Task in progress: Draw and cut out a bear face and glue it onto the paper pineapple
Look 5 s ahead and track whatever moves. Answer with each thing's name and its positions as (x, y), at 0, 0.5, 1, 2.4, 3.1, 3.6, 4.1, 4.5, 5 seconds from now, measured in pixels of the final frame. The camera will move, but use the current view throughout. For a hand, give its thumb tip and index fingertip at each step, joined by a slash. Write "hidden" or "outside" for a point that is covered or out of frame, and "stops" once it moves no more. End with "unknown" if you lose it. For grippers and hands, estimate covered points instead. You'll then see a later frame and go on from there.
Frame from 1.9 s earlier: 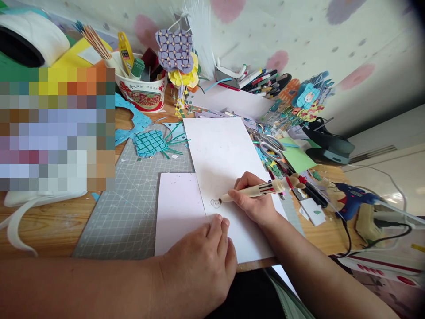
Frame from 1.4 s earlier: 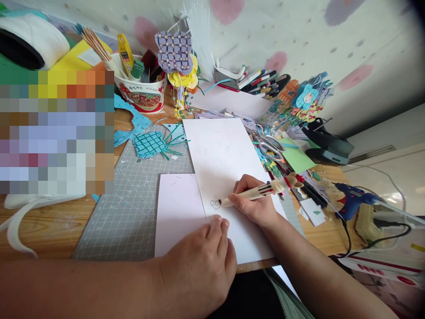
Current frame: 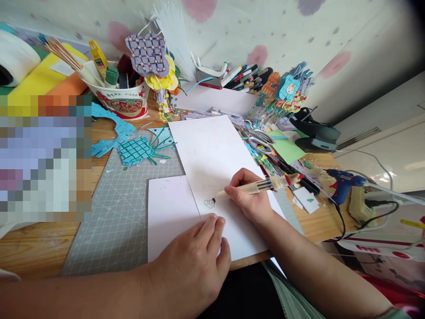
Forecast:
cream multicolor ballpoint pen: (251, 188) (246, 190) (247, 189) (246, 189) (243, 193) stops
right hand: (224, 187)/(234, 190) (222, 190)/(233, 195) (221, 190)/(234, 195) (219, 190)/(231, 196) (211, 196)/(224, 199) stops

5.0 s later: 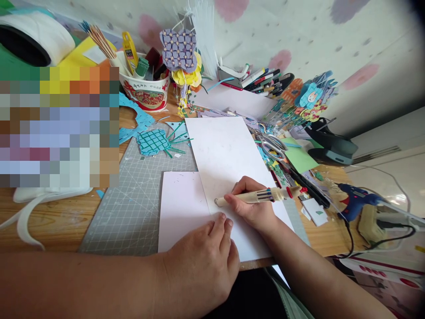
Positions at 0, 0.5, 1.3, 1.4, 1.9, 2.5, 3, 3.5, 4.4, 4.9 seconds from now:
cream multicolor ballpoint pen: (256, 196) (257, 196) (277, 192) (268, 200) (254, 202) stops
right hand: (224, 196)/(237, 201) (223, 196)/(236, 201) (251, 183)/(255, 193) (239, 192)/(247, 195) (226, 201)/(236, 204) stops

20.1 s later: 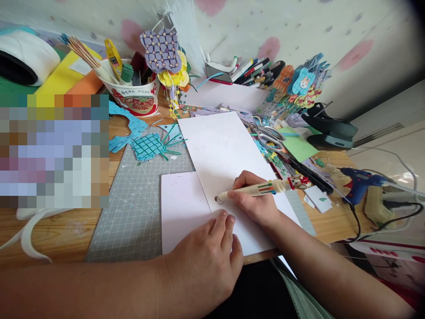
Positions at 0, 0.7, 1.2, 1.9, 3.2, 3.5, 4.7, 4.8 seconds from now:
cream multicolor ballpoint pen: (253, 191) (281, 178) (270, 193) (263, 195) stops
right hand: (228, 193)/(238, 196) (262, 169)/(263, 178) (242, 191)/(250, 196) (235, 193)/(244, 198) stops

